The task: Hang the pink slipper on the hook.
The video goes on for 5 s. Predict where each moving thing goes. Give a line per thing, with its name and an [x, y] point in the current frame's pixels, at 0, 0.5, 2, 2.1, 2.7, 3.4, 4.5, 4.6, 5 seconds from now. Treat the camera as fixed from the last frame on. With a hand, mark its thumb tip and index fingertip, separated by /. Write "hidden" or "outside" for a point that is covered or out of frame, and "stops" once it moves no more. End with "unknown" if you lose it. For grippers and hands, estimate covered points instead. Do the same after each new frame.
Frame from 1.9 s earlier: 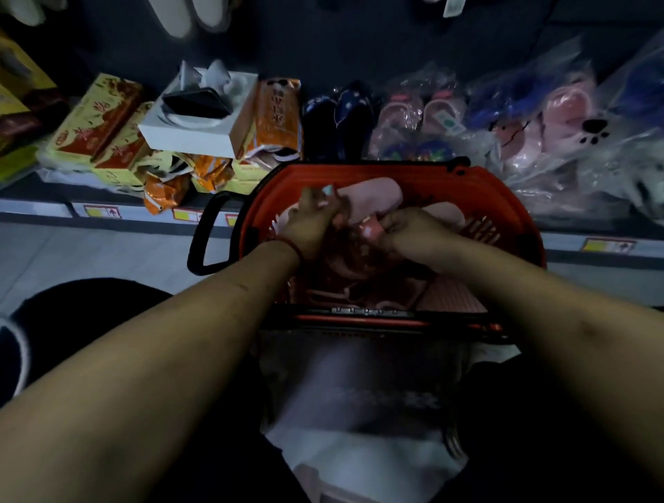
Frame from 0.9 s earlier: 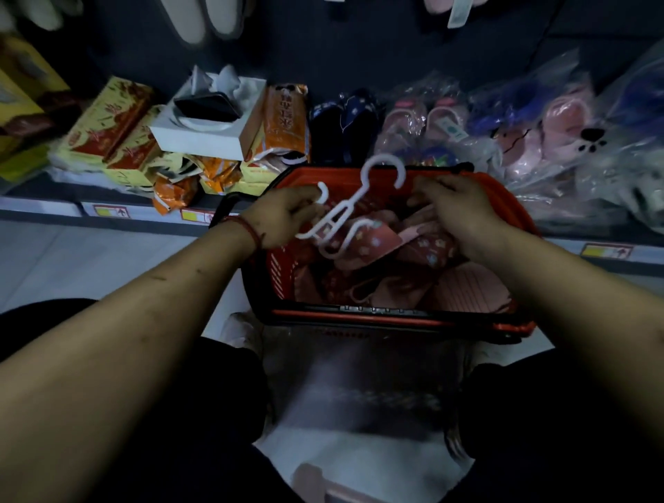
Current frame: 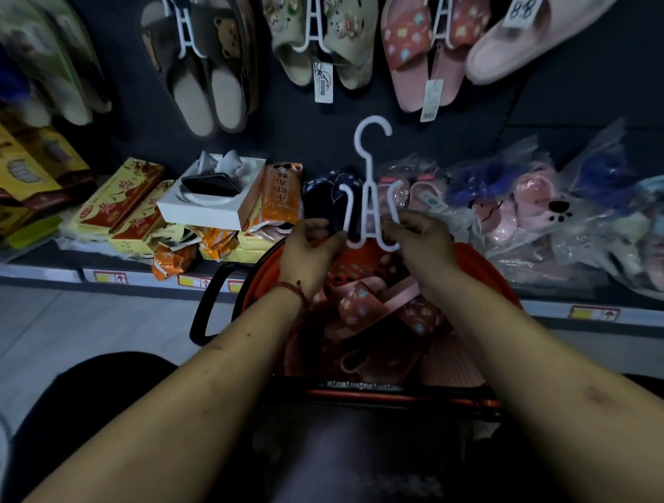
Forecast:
white plastic slipper hanger: [370, 197] [374, 194] [369, 230] [371, 233] [354, 217] [309, 246] [328, 202] [325, 206] [304, 210]
pink slipper with patterned strap: [371, 309] [371, 309] hidden hidden [300, 293] [299, 283] [318, 255] [315, 258] [278, 248]
pink slipper with patterned strap: [348, 289] [348, 289] hidden hidden [343, 239] [319, 218] [364, 279] [362, 283] [367, 279]
left hand: [348, 235]/[332, 228] [346, 228]/[359, 223] unknown
right hand: [386, 220]/[379, 219] [371, 237]/[371, 230] [375, 254]/[374, 247] [377, 257]/[376, 251] [360, 245]/[362, 244] [325, 261]/[332, 273] [344, 222]/[338, 233] [339, 227]/[334, 235] [389, 256]/[390, 254]

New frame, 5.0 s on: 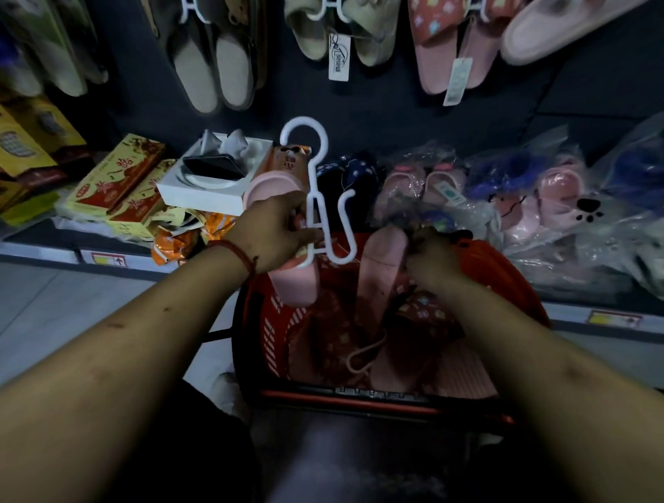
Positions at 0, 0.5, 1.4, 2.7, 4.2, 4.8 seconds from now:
white plastic slipper hanger: [315, 201] [308, 212] [358, 238] [354, 240] outside outside
pink slipper with patterned strap: [285, 241] [277, 248] [310, 254] [317, 260] [418, 76] outside
pink slipper with patterned strap: [380, 278] [371, 282] [402, 228] [374, 270] [523, 93] outside
left hand: [322, 231]/[320, 207] [312, 240]/[311, 222] [352, 263]/[351, 233] [349, 253]/[338, 253] outside outside
right hand: [404, 254]/[405, 250] [373, 283]/[372, 267] [392, 198]/[421, 210] [372, 244]/[370, 242] outside outside

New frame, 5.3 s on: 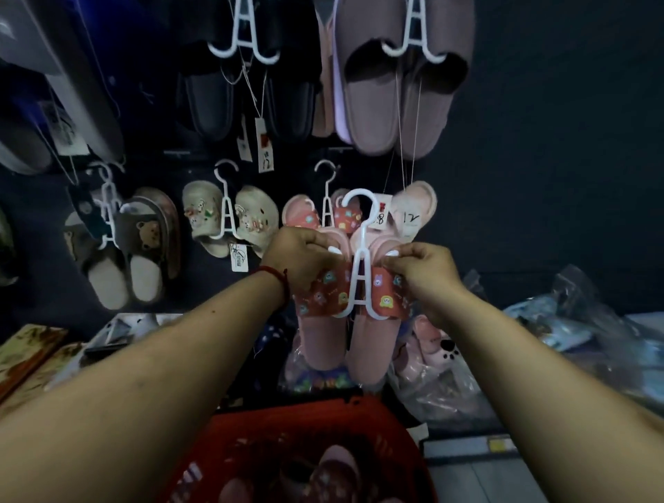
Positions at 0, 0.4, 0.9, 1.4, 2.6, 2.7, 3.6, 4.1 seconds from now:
white plastic slipper hanger: [362, 258] [356, 261] [335, 212] [330, 215] [327, 204] [327, 204] [311, 231] hidden
pink slipper with patterned strap: [323, 301] [323, 302] [304, 256] [304, 250] [306, 237] [306, 235] [293, 273] [293, 273]
pink slipper with patterned strap: [378, 306] [377, 310] [358, 264] [350, 258] [343, 241] [343, 240] [341, 258] [341, 258]
left hand: [339, 260]/[337, 254] [334, 264]/[335, 258] [314, 218]/[313, 212] [314, 215]/[313, 217] [309, 205]/[308, 210] [306, 206]/[307, 209] [267, 371]/[258, 326] outside/[244, 456]
right hand: [384, 260]/[386, 261] [380, 266]/[379, 263] [360, 215]/[359, 213] [349, 219]/[351, 217] [340, 207]/[344, 208] [341, 207]/[344, 207] [286, 365]/[296, 319] outside/[304, 453]

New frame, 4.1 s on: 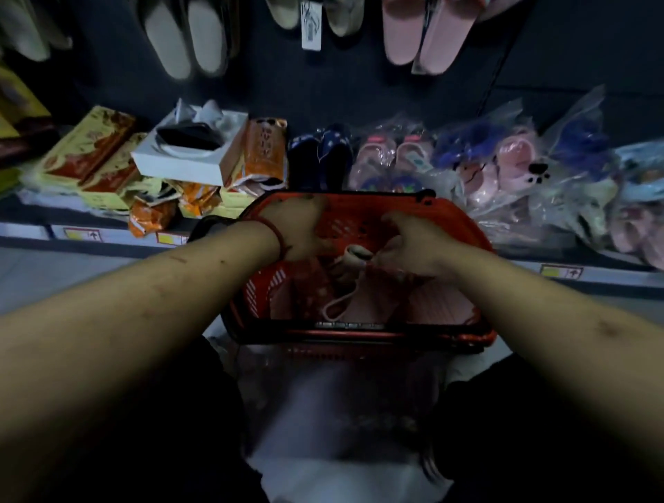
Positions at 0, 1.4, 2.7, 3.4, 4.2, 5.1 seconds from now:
pink slipper with patterned strap: [376, 290] [316, 251] [247, 208] [279, 247] [352, 247] [334, 273]
pink slipper with patterned strap: [441, 304] [441, 304] [386, 276] [379, 267] [377, 235] hidden
left hand: [343, 248]/[330, 208] [314, 249]/[311, 209] [274, 195]/[231, 168] [284, 244]/[275, 204] [309, 228]/[316, 201] [331, 272]/[323, 244]
right hand: [371, 262]/[384, 220] [349, 253]/[352, 199] [395, 234]/[391, 236] [377, 253]/[375, 252] [363, 197]/[357, 202] [373, 245]/[371, 245]

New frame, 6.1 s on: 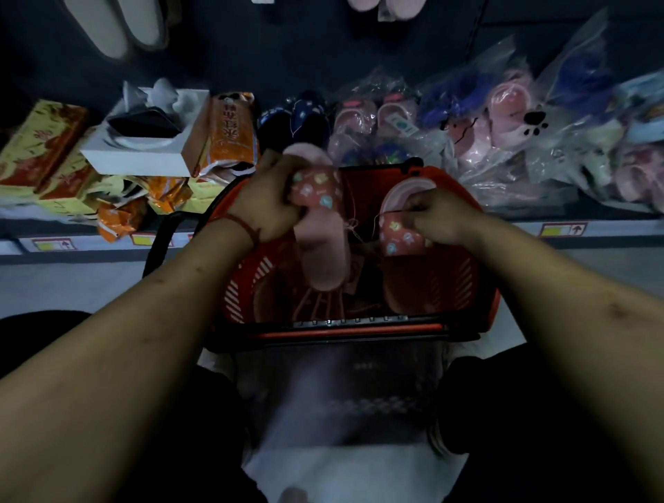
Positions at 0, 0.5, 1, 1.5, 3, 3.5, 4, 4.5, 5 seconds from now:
pink slipper with patterned strap: [317, 213] [330, 218] [372, 252] [298, 267] [281, 266] [277, 261] [277, 245] [271, 247] [280, 249]
pink slipper with patterned strap: [407, 244] [289, 241] [332, 252] [358, 260] [325, 274] stops
white plastic slipper hanger: [326, 297] [326, 297] [326, 297] [326, 297] [326, 297] [319, 280] [300, 236] [301, 234] [307, 234]
left hand: [302, 207]/[306, 165] [308, 190]/[320, 149] [350, 255]/[359, 214] [300, 257]/[294, 228] [283, 262]/[277, 219] [278, 269]/[269, 220] [282, 250]/[287, 209] [284, 227]/[289, 233] [282, 205]/[288, 240]
right hand: [398, 215]/[403, 225] [332, 230]/[325, 229] [383, 247]/[372, 228] [376, 254]/[371, 225] [310, 265]/[305, 249] [297, 265]/[302, 247] [290, 219]/[294, 216] [342, 202]/[334, 199] [324, 234]/[310, 231]

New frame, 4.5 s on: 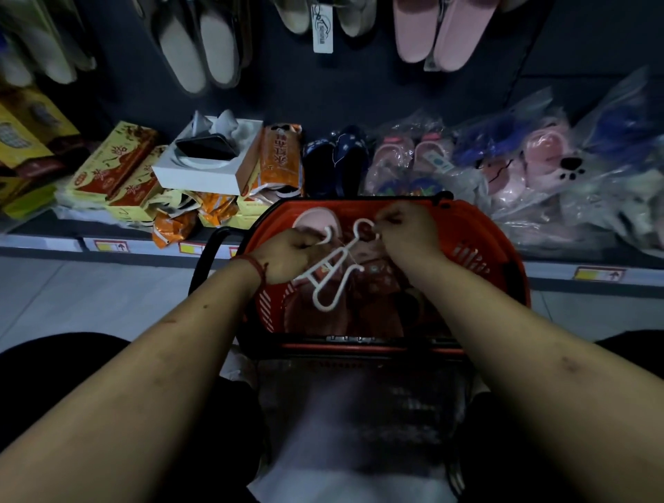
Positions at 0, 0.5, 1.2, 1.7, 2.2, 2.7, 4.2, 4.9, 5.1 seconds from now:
pink slipper with patterned strap: [314, 264] [322, 267] [280, 229] [288, 227] [302, 240] [326, 248] [283, 223] [282, 185] [285, 191]
pink slipper with patterned strap: [376, 290] [376, 290] [376, 290] [376, 290] [376, 290] [376, 290] [370, 281] [386, 137] [379, 114]
white plastic slipper hanger: [341, 255] [346, 256] [350, 286] [362, 259] [347, 227] [347, 216] [298, 181] [314, 140] [325, 150]
left hand: [328, 248]/[331, 253] [329, 227]/[330, 260] [298, 233]/[290, 233] [307, 232]/[291, 229] [298, 219]/[295, 215] [320, 224]/[328, 216] [293, 196]/[283, 205] [306, 155]/[295, 159] [317, 161]/[304, 164]
right hand: [382, 229]/[376, 226] [363, 257]/[350, 254] [367, 275]/[367, 284] [385, 253]/[392, 267] [375, 234]/[366, 240] [374, 232]/[365, 231] [364, 277]/[362, 268] [402, 114]/[393, 111] [394, 89]/[389, 83]

